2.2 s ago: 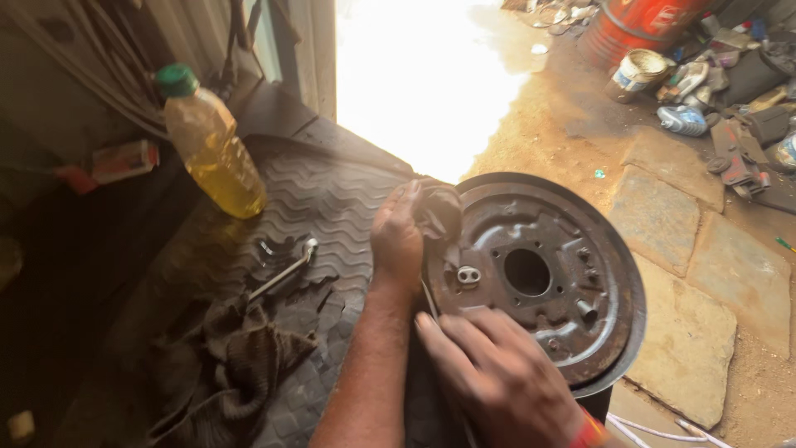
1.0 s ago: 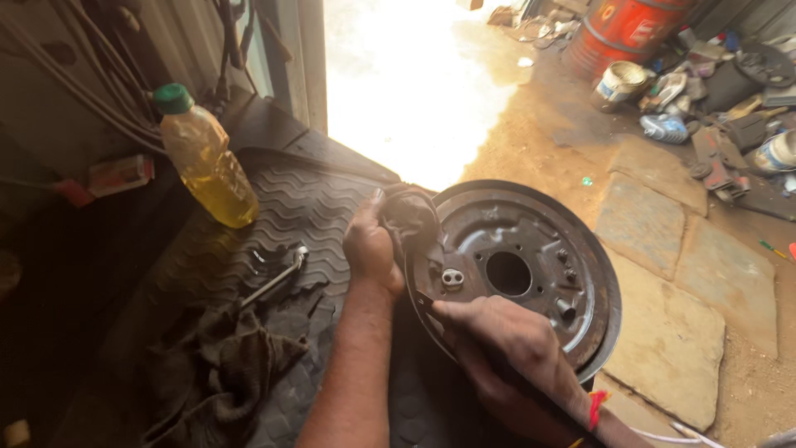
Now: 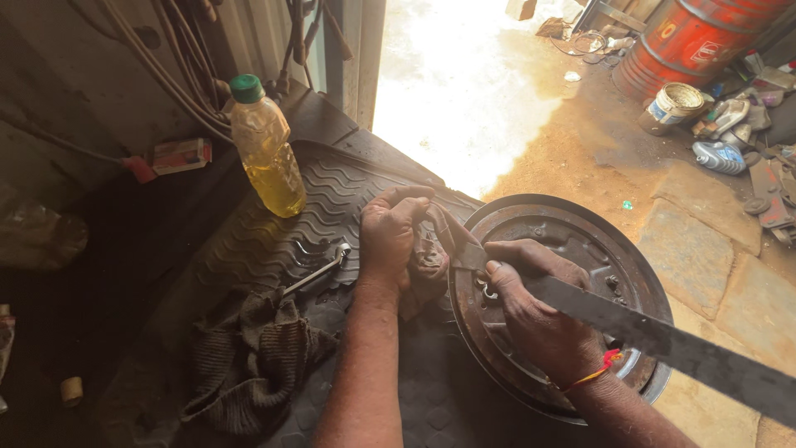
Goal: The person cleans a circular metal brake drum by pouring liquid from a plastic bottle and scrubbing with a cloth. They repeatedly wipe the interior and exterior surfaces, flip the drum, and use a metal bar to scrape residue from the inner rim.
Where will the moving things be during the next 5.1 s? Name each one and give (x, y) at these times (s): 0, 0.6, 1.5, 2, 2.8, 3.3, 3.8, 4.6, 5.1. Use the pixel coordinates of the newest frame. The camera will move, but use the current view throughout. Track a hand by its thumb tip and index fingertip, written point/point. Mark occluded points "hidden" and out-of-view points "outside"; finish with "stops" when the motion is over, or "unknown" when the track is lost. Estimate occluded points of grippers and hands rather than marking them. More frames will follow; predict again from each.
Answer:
brownish-grey cleaning cloth: (432, 255) (438, 258) (437, 265) stops
long flat dark metal bar: (641, 331) (635, 295) (599, 171) (668, 192) (683, 157) (677, 330) (686, 299) (645, 352) (576, 398)
left hand: (419, 198)/(429, 190) (460, 212)/(466, 208) (447, 217)/(456, 205) (445, 216)/(456, 211) (445, 218)/(460, 209) (453, 220)/(468, 209) (433, 208)/(448, 194) (435, 201)/(440, 190) (444, 206)/(449, 195)
right hand: (496, 261)/(487, 250) (484, 266)/(474, 260) (476, 240)/(467, 248) (513, 221)/(497, 223) (513, 219)/(501, 225) (504, 307)/(490, 300) (527, 261)/(509, 253) (491, 274)/(478, 262) (489, 330)/(473, 310)

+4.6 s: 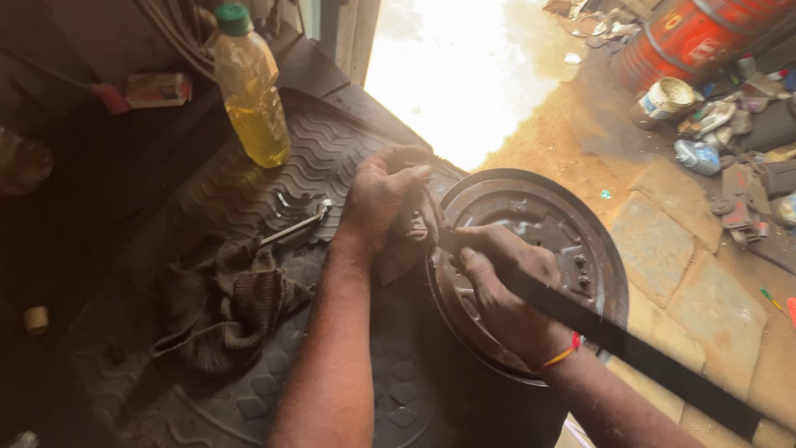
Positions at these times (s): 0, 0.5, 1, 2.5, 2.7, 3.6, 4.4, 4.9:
brownish-grey cleaning cloth: (410, 233) (414, 236) (408, 226) (405, 236) (409, 236) (410, 236) (406, 223) (385, 213)
long flat dark metal bar: (603, 332) (533, 368) (564, 345) (520, 343) (514, 356) (529, 365) (551, 376) (612, 398)
left hand: (423, 168)/(430, 158) (432, 175)/(437, 165) (414, 163)/(421, 148) (423, 183)/(441, 153) (428, 181)/(443, 155) (429, 168)/(441, 153) (396, 140)/(401, 139) (338, 135)/(347, 130)
right hand: (470, 245)/(458, 232) (460, 299)/(447, 278) (462, 269)/(452, 251) (459, 279)/(444, 253) (465, 309)/(448, 277) (461, 312)/(446, 276) (488, 329)/(470, 287) (544, 378)/(521, 343)

